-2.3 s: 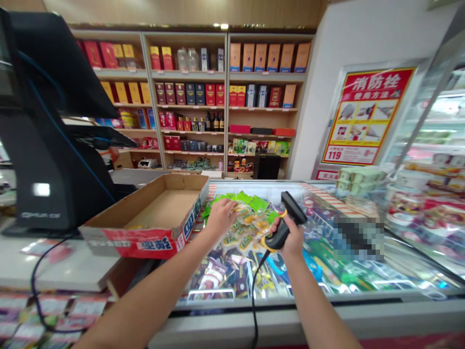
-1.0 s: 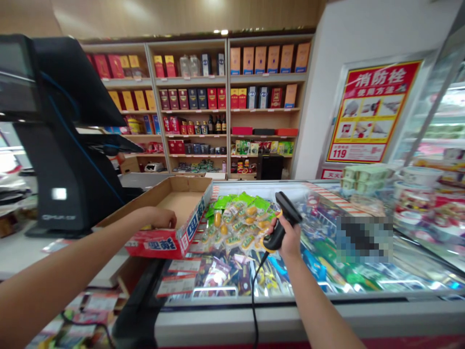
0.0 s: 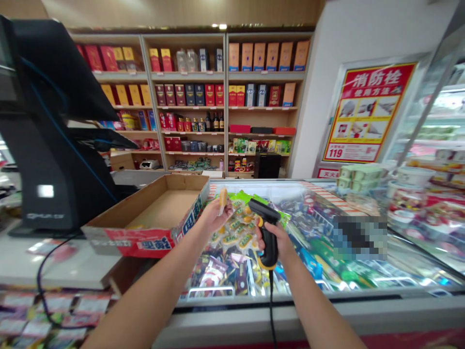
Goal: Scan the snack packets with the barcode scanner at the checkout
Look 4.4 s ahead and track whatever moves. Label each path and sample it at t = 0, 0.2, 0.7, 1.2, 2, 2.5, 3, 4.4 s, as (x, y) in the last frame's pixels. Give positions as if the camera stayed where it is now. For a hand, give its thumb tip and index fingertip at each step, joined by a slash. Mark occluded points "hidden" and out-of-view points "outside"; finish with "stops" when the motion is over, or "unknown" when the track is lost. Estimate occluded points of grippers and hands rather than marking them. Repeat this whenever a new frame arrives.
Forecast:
black and yellow barcode scanner: (268, 233) (260, 242) (259, 242) (263, 236) (280, 221) (279, 222) (277, 222) (260, 237)
small clear packet with yellow snack: hidden hidden hidden hidden hidden hidden (166, 200) (227, 213)
left hand: (230, 199)/(226, 199) (228, 205)/(226, 200) (226, 203)/(222, 206) (229, 206)/(226, 206) (220, 192)/(219, 194) unknown
right hand: (263, 223)/(257, 223) (253, 234)/(247, 234) (250, 236)/(248, 238) (257, 227)/(252, 229) (279, 214)/(277, 214) (278, 213)/(276, 213) (275, 214)/(273, 213) (251, 230)/(249, 233)

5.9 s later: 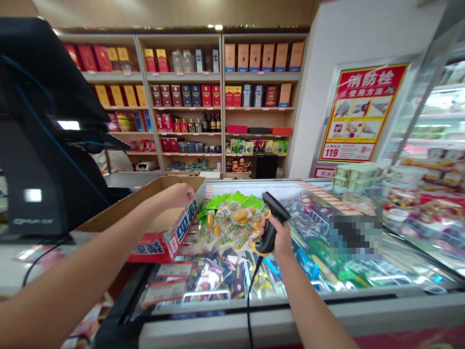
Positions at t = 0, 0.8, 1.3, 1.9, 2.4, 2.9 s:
black and yellow barcode scanner: (271, 223) (270, 224) (269, 224) (260, 232) (257, 234) (255, 237)
small clear packet with yellow snack: hidden hidden (174, 197) (214, 215) (216, 214) (222, 212)
right hand: (268, 215)/(266, 216) (267, 215)/(266, 216) (266, 216)/(265, 216) (256, 224)/(252, 223) (252, 228)/(248, 227) (249, 231)/(245, 231)

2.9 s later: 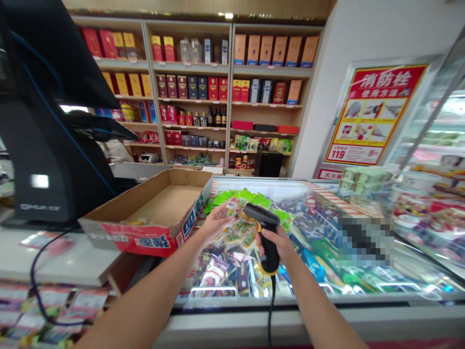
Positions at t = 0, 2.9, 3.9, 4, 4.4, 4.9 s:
black and yellow barcode scanner: (267, 236) (279, 225) (265, 236) stops
left hand: (236, 219)/(236, 200) (158, 204)/(155, 204) (228, 202)/(227, 194) stops
right hand: (260, 229)/(256, 230) (278, 216)/(273, 216) (254, 236)/(255, 238) (254, 237)/(253, 238) (251, 239)/(254, 242) (254, 234)/(256, 240)

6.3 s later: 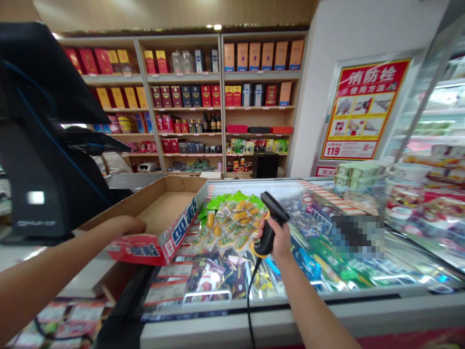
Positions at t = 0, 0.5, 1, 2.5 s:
black and yellow barcode scanner: (270, 224) (269, 224) (267, 225) (253, 237)
right hand: (267, 216)/(266, 216) (266, 216)/(265, 216) (264, 217)/(263, 217) (245, 232)/(243, 233)

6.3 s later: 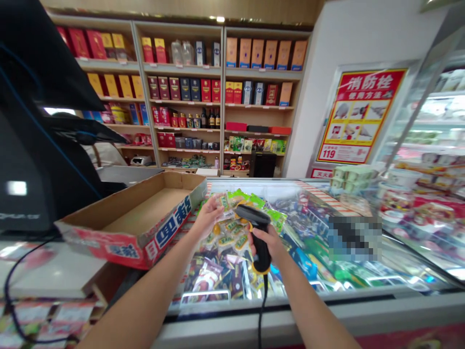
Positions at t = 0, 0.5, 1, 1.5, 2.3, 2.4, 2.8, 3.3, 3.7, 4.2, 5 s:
black and yellow barcode scanner: (259, 236) (253, 241) (254, 240) (265, 229) (273, 224) (272, 224) (265, 225) (262, 224) (255, 200) (250, 207) (245, 216)
right hand: (252, 227)/(248, 228) (242, 239)/(244, 241) (242, 238)/(246, 245) (260, 221)/(257, 220) (272, 215)/(270, 216) (270, 216)/(268, 216) (260, 218)/(260, 218) (258, 217)/(258, 220) (249, 194)/(249, 196) (244, 203)/(244, 212) (237, 214)/(237, 213)

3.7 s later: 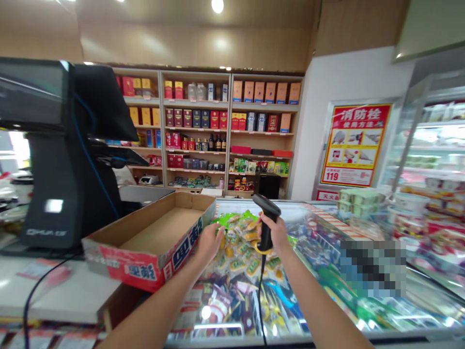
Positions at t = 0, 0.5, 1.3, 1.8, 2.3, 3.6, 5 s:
black and yellow barcode scanner: (267, 222) (262, 229) (257, 238) (257, 239) (257, 238) (244, 230) (244, 231)
bright green snack packet: (225, 221) (225, 223) (224, 227) (223, 226) (222, 226) (143, 239) (143, 239)
right hand: (261, 216)/(260, 218) (256, 225)/(256, 235) (250, 236)/(249, 235) (248, 239)/(251, 243) (248, 237)/(252, 244) (237, 222)/(238, 230) (235, 230)/(238, 237)

